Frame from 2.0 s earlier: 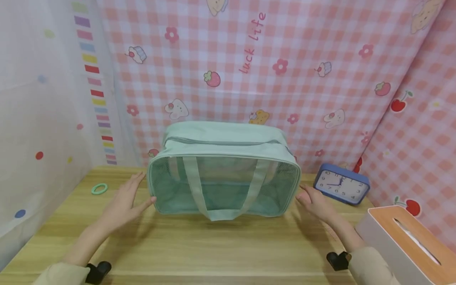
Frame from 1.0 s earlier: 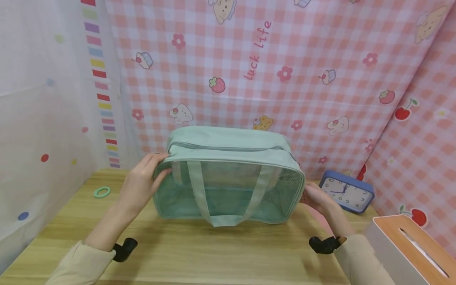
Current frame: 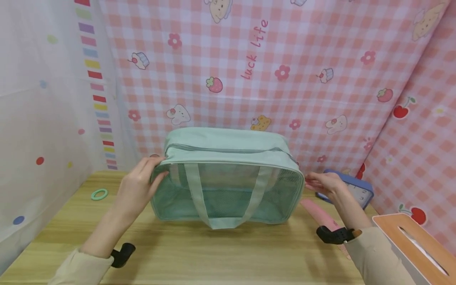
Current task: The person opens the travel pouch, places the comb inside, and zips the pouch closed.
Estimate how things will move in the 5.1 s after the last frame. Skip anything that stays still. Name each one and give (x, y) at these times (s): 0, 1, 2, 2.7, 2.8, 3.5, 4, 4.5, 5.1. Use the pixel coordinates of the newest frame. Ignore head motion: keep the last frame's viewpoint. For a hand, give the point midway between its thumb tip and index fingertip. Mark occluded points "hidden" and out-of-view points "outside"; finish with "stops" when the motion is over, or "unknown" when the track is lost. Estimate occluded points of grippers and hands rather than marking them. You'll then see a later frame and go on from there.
right hand: (301, 174) (305, 169) (305, 154) (300, 147) (299, 145) (288, 139) (272, 139) (263, 138) (250, 138)

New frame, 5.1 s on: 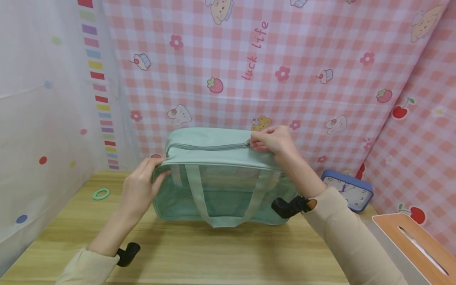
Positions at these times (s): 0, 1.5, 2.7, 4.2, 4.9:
right hand: (250, 138) (233, 131) (201, 133) (169, 144) (258, 139)

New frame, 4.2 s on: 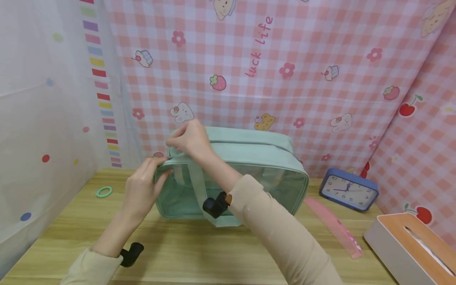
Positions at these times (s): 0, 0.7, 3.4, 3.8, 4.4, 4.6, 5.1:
pink comb: (336, 226) hidden (338, 173) (323, 161) (297, 138) (281, 142) (241, 151)
left hand: (171, 165) (182, 149) unknown
right hand: (171, 142) (262, 138) (350, 175) unknown

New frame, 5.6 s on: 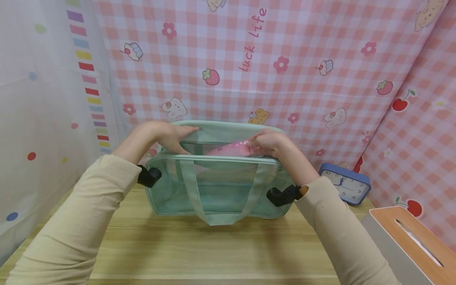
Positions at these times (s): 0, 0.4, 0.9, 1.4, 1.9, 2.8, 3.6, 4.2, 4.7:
pink comb: (225, 154) (236, 193) stops
left hand: (198, 141) (197, 140) (191, 139) (166, 160) stops
right hand: (245, 145) (250, 141) (249, 139) (219, 141) (180, 138) (173, 134) (184, 136) (198, 132) (213, 133)

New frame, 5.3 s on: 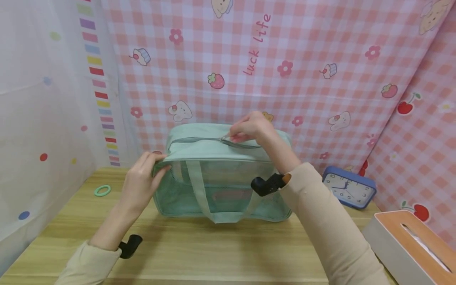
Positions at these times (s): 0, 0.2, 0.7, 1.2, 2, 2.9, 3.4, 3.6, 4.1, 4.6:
right hand: (229, 132) (232, 132) (243, 133) (259, 132) (279, 134) (292, 137) (304, 148) (307, 154) (304, 164) unknown

